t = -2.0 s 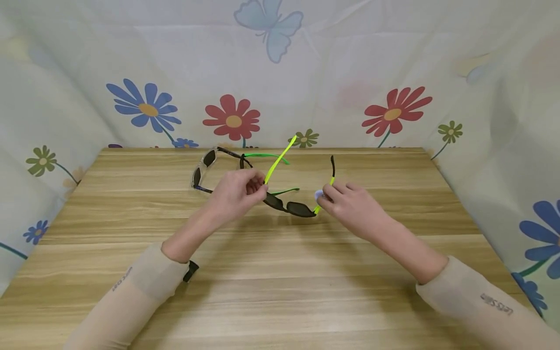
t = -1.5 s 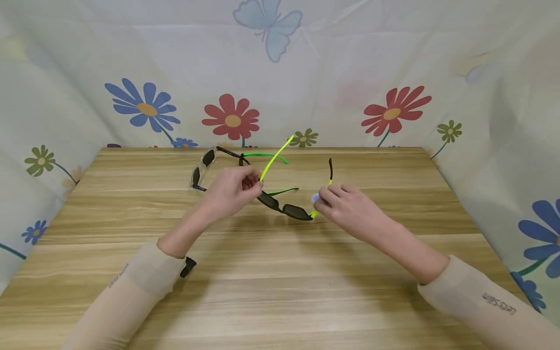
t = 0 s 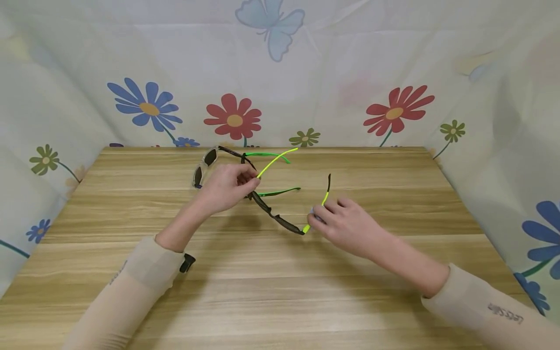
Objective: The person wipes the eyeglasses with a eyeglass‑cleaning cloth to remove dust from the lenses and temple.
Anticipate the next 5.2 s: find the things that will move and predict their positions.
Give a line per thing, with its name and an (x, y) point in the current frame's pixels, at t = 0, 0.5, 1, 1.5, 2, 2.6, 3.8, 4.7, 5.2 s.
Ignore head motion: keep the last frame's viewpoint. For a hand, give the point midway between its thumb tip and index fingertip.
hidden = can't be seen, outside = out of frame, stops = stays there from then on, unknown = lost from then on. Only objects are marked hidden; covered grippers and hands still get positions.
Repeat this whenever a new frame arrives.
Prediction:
light blue cleaning cloth: (312, 213) (310, 226) (310, 228) (307, 228) (305, 231) (300, 234) (312, 230) (337, 215) (327, 221)
left hand: (264, 181) (267, 181) (278, 201) (280, 212) (279, 213) (278, 212) (279, 215) (277, 219) (278, 219)
right hand: (322, 214) (318, 222) (313, 226) (312, 226) (309, 232) (307, 234) (317, 228) (342, 214) (332, 223)

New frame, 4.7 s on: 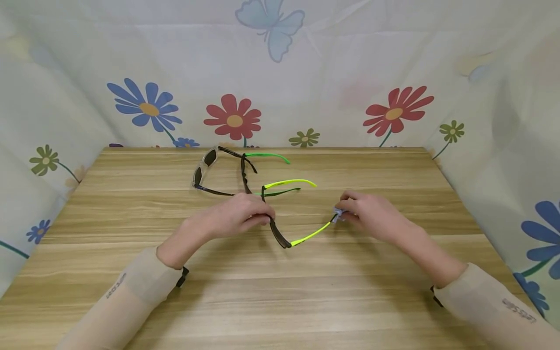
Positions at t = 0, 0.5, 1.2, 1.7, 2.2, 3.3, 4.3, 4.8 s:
sunglasses with neon yellow temples: (273, 224) (274, 224) (279, 224) (279, 223) (278, 224) (274, 227) (292, 239) (291, 239)
light blue cleaning cloth: (337, 215) (327, 221) (303, 247) (303, 246) (312, 242) (347, 198) (301, 198) (300, 199)
left hand: (277, 219) (278, 220) (283, 220) (283, 220) (283, 221) (278, 223) (297, 238) (295, 238)
right hand: (341, 214) (331, 223) (307, 245) (308, 244) (317, 240) (349, 201) (305, 200) (305, 201)

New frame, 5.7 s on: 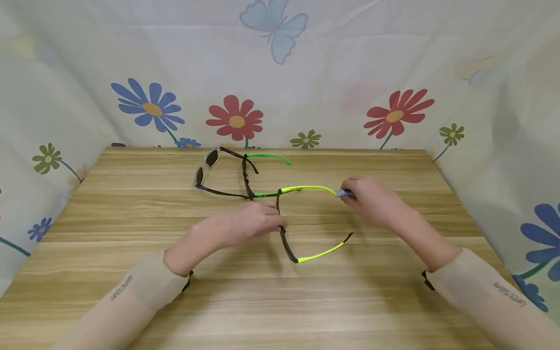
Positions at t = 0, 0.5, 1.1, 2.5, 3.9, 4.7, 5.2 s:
sunglasses with neon yellow temples: (283, 229) (284, 228) (293, 236) (287, 228) (275, 213) (281, 212) (283, 210)
light blue cleaning cloth: (343, 193) (332, 184) (304, 194) (322, 190) (325, 211) (309, 235) (312, 235)
left hand: (287, 228) (288, 227) (297, 236) (290, 224) (280, 213) (285, 211) (287, 210)
right hand: (345, 198) (333, 188) (307, 197) (325, 193) (329, 215) (317, 235) (317, 233)

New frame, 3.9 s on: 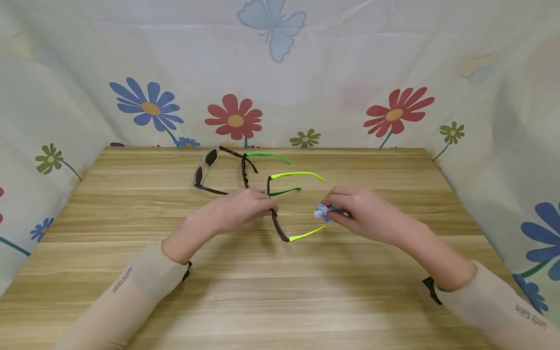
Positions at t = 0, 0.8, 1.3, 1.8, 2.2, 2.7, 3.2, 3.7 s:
sunglasses with neon yellow temples: (274, 213) (279, 211) (281, 210) (294, 195) (305, 183) (304, 177) (305, 172) (304, 172)
light blue cleaning cloth: (323, 211) (307, 235) (310, 234) (319, 219) (326, 205) (325, 194) (324, 192) (335, 193)
right hand: (327, 215) (315, 234) (315, 233) (325, 221) (331, 206) (328, 195) (328, 191) (336, 193)

